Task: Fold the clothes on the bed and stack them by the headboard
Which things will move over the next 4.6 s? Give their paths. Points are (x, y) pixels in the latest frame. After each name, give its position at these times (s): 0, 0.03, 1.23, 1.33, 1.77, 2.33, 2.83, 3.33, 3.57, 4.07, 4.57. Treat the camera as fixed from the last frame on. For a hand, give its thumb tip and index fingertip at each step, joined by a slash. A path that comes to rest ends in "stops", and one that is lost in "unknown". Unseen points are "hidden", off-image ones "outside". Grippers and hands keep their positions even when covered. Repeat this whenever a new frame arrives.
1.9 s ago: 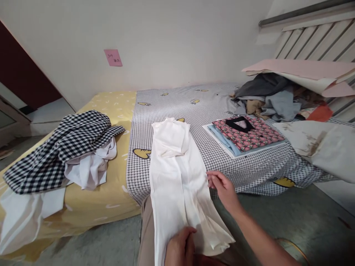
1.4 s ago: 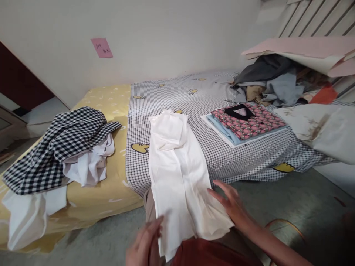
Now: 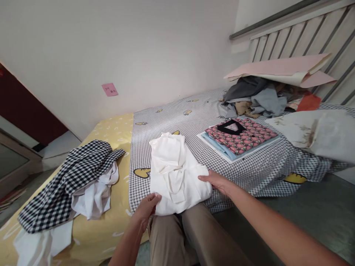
white shirt: (175, 179) (175, 179) (173, 176) (173, 176) (174, 175) stops
left hand: (164, 195)/(163, 200) (165, 195)/(163, 199) (154, 176)/(149, 170) (155, 179)/(153, 172) (183, 204)/(186, 192) (168, 187)/(168, 183) (165, 184)/(173, 172) (165, 184)/(174, 172) (162, 180)/(167, 170) (142, 198)/(154, 187) (156, 205)/(159, 186)
right hand: (198, 178)/(196, 175) (197, 178)/(195, 174) (191, 166)/(192, 164) (191, 165)/(192, 164) (192, 165)/(193, 164) (191, 167)/(193, 165) (205, 155)/(203, 149) (210, 179)/(193, 179) (206, 184)/(189, 177) (204, 180)/(189, 176) (202, 181)/(188, 176)

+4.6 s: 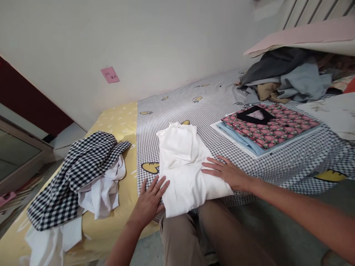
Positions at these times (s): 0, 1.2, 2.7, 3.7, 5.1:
white shirt: (186, 169) (192, 182) hidden (185, 168) (185, 163)
left hand: (166, 201)/(169, 182) (166, 189)/(166, 184) unknown
right hand: (217, 176)/(201, 171) (222, 179)/(210, 175) (178, 152)/(178, 146) (175, 158)/(172, 151) (209, 142)/(207, 145)

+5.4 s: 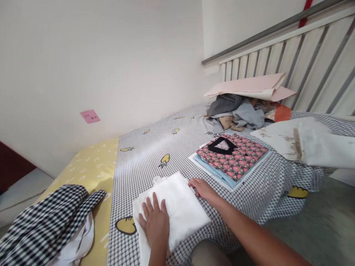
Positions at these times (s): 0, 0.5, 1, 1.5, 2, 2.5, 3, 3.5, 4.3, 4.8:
left hand: (161, 204)/(153, 195) (162, 203)/(153, 196) (161, 203)/(153, 195) (161, 202)/(153, 196) (161, 204)/(153, 196) (161, 204)/(153, 196) (162, 205)/(154, 196) (163, 204)/(156, 196) (144, 213)/(141, 202) (144, 213)/(139, 203)
right hand: (191, 180)/(189, 186) (194, 191)/(192, 188) (193, 193)/(191, 191) (192, 192)/(191, 193) (183, 197)/(188, 200) (190, 191)/(185, 182) (172, 188)/(167, 176) (173, 197)/(171, 187) stops

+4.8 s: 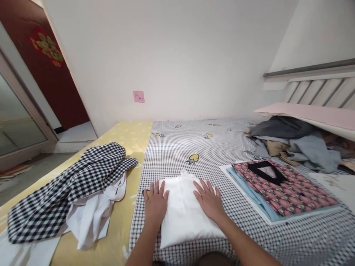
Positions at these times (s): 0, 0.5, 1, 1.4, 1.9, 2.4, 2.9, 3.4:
left hand: (166, 191)/(163, 182) (164, 191)/(161, 182) (161, 198)/(157, 188) (160, 202)/(157, 191) stops
right hand: (195, 191)/(194, 182) (195, 191)/(195, 182) (195, 191)/(195, 182) (195, 191)/(195, 181) (195, 190)/(195, 181) (195, 191)/(195, 182) (199, 194)/(195, 177) (206, 240)/(182, 216)

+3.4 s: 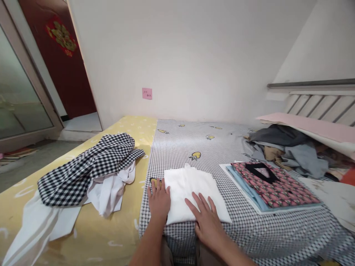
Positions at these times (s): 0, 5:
white shirt: (193, 195) (285, 173)
right hand: (204, 222)/(185, 200) (312, 182)/(312, 186)

